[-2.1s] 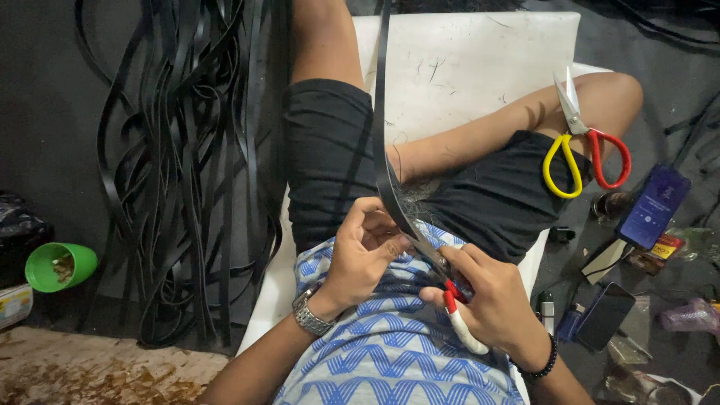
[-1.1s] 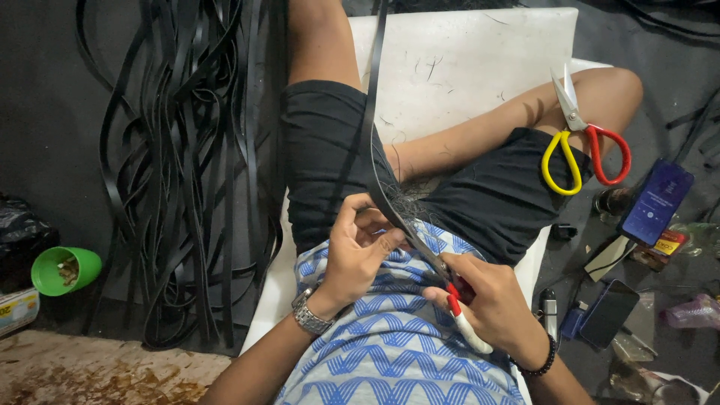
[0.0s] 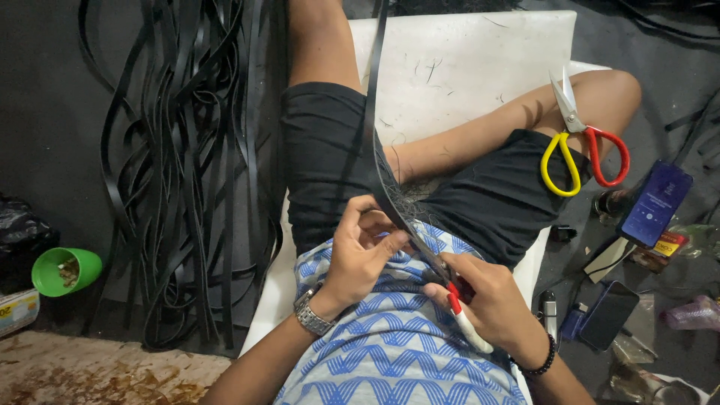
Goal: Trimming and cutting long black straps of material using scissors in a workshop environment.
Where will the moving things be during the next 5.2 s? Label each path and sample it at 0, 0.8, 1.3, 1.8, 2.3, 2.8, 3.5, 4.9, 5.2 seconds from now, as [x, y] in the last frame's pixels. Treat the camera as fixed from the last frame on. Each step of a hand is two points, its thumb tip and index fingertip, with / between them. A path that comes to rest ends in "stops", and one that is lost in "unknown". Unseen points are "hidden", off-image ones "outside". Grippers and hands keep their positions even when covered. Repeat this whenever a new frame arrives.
scissors with red and white wrapped handle: [447, 278] [453, 260] [458, 264] [447, 276] stops
long black strap: [370, 124] [374, 124] [355, 129] [354, 129] [364, 132] [360, 135] [367, 136] [374, 159] [373, 160]
left hand: [406, 236]/[389, 208] [416, 247]/[405, 218] [369, 205]/[368, 195] [381, 219]/[374, 211] [395, 229]/[384, 218] [393, 231]/[386, 221] [401, 238]/[394, 227] [403, 226]/[392, 218] [401, 227]/[391, 220]
right hand: [428, 291]/[434, 268] [429, 260]/[429, 248] [438, 262]/[441, 245] [433, 277]/[435, 267] [435, 282]/[436, 264] [435, 278]/[444, 274] [437, 280]/[442, 274] [427, 276]/[436, 274] [432, 275]/[445, 275]

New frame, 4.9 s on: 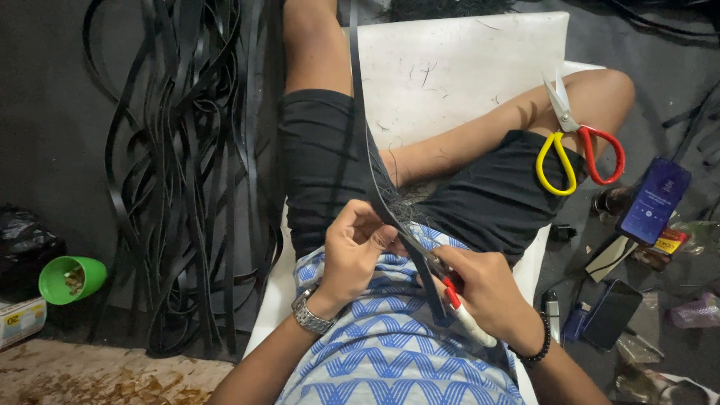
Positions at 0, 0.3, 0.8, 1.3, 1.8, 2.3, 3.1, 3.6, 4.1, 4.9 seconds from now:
scissors with red and white wrapped handle: [444, 277] [442, 277] [445, 272] [452, 267] [451, 275] [451, 275] [450, 268] [467, 271] [457, 278] [446, 267]
long black strap: [367, 163] [366, 164] [371, 164] [385, 169] [375, 182] [376, 183] [375, 182] [386, 190] [380, 196] [379, 198]
left hand: [396, 229]/[386, 221] [394, 230]/[385, 223] [406, 236]/[399, 227] [398, 218]/[400, 212] [402, 230]/[398, 223] [402, 231]/[398, 225] [401, 226]/[400, 222] [390, 211]/[395, 208] [399, 227]/[385, 227] [398, 227]/[397, 229]
right hand: [422, 277]/[431, 275] [428, 276]/[440, 276] [430, 270]/[443, 271] [432, 269]/[432, 262] [437, 277]/[438, 256] [435, 276]/[448, 270] [436, 265]/[442, 255] [443, 275]/[449, 269] [440, 282]/[447, 265] [437, 268]/[447, 261]

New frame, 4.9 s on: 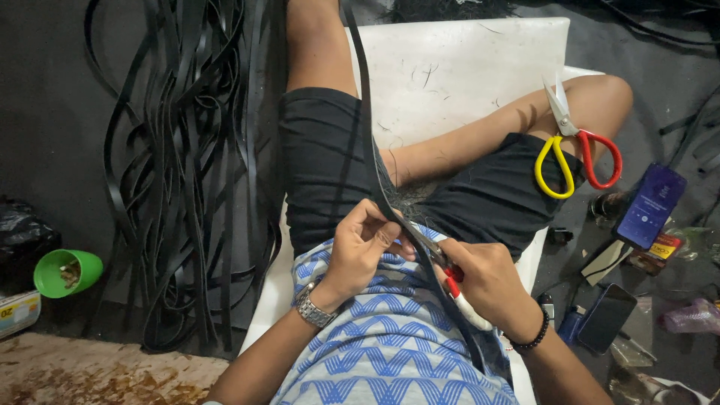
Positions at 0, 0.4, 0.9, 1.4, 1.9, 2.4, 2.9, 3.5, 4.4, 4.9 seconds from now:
scissors with red and white wrapped handle: [444, 267] [465, 247] [492, 271] [445, 272] [445, 269] [443, 276] [442, 271] [460, 268] [439, 272] [442, 271]
long black strap: [379, 197] [396, 202] [392, 207] [388, 211] [391, 212] [389, 212] [387, 215] [394, 222] stops
left hand: [398, 225]/[396, 228] [400, 212]/[398, 215] [386, 205]/[384, 207] [392, 221]/[384, 222] [400, 227]/[394, 228] [392, 217]/[385, 214] [396, 226]/[392, 222] [408, 239]/[404, 236] [393, 229]/[389, 223] [403, 234]/[398, 233]
right hand: [435, 268]/[445, 261] [442, 246]/[445, 235] [472, 270]/[476, 268] [451, 271]/[450, 277] [443, 266]/[449, 277] [430, 273]/[437, 268] [433, 271]/[444, 272] [438, 265]/[441, 264] [436, 270]/[435, 265] [430, 268]/[438, 262]

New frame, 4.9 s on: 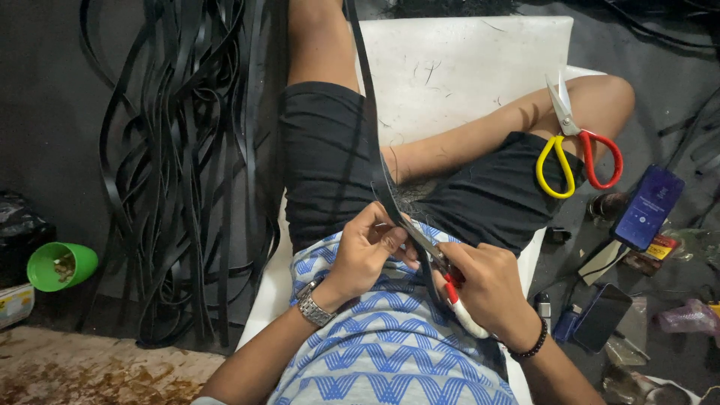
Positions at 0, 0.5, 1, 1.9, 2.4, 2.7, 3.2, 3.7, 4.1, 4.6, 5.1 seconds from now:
scissors with red and white wrapped handle: [444, 270] [457, 267] [454, 275] [444, 268] [454, 271] [470, 264] [441, 267] [442, 266] [464, 261] [466, 266] [444, 264]
long black strap: [396, 218] [406, 221] [397, 224] [398, 221] [406, 224] [396, 227] [406, 231] [408, 233] [415, 239] stops
left hand: [406, 232]/[401, 231] [407, 235]/[405, 229] [377, 205]/[370, 201] [406, 231]/[399, 228] [406, 230]/[403, 228] [365, 194]/[364, 189] [393, 219]/[384, 218] [401, 228]/[390, 228] [400, 227]/[398, 228] [375, 195]/[369, 193] [402, 223]/[395, 221]
right hand: [432, 267]/[440, 260] [431, 266]/[437, 266] [437, 278]/[443, 270] [449, 267]/[444, 270] [430, 266]/[433, 267] [445, 262]/[453, 271] [426, 262]/[436, 259] [426, 266]/[436, 260] [446, 254]/[448, 264] [443, 266]/[455, 274] [427, 258]/[433, 257]

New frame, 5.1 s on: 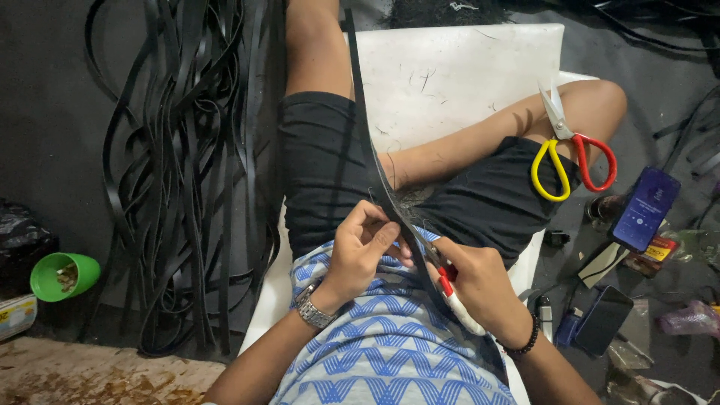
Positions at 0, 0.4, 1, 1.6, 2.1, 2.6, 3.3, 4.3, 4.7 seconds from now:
scissors with red and white wrapped handle: [440, 268] [440, 269] [454, 276] [439, 271] [440, 272] [447, 273] [440, 276] [453, 270] [472, 266]
long black strap: [413, 245] [412, 247] [408, 249] [412, 251] [413, 254] [413, 255] [418, 263] [424, 265] [426, 272]
left hand: [397, 228]/[391, 225] [404, 236]/[400, 233] [370, 195]/[365, 197] [388, 224]/[382, 220] [396, 234]/[394, 228] [399, 237]/[393, 233] [393, 234]/[388, 224] [409, 244]/[404, 236] [372, 206]/[368, 203]
right hand: [423, 262]/[429, 260] [425, 263]/[430, 264] [426, 274]/[438, 284] [424, 272]/[436, 265] [424, 269]/[434, 263] [422, 271]/[433, 279] [425, 279]/[435, 267] [428, 266]/[430, 266] [451, 263]/[453, 264]

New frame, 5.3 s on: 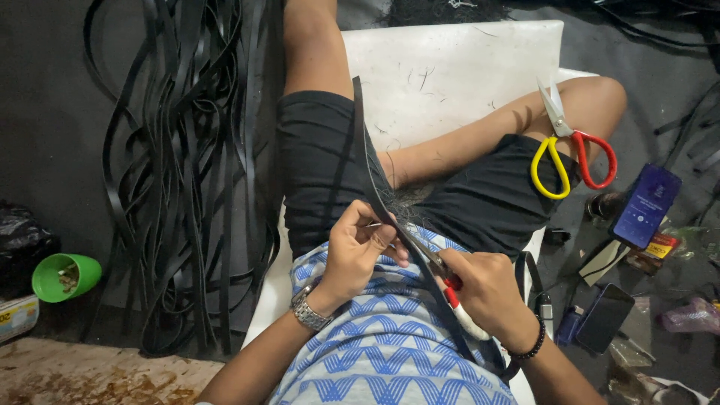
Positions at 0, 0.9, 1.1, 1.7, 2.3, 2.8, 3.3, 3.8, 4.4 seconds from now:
scissors with red and white wrapped handle: [444, 276] [444, 274] [465, 260] [441, 272] [439, 272] [444, 274] [440, 277] [438, 272] [455, 263]
long black strap: [428, 277] [428, 281] [432, 286] [432, 290] [434, 295] [437, 298] [419, 269] [431, 294] [439, 294]
left hand: [394, 229]/[388, 223] [381, 206]/[376, 204] [365, 197]/[368, 197] [392, 227]/[383, 225] [399, 234]/[390, 231] [392, 226]/[388, 222] [383, 221]/[382, 209] [390, 230]/[392, 221] [406, 238]/[409, 237]
right hand: [435, 269]/[447, 272] [423, 273]/[441, 281] [447, 258]/[455, 258] [442, 269]/[444, 277] [428, 266]/[447, 272] [424, 271]/[431, 278] [427, 274]/[435, 270] [427, 270]/[443, 272] [434, 260]/[435, 260]

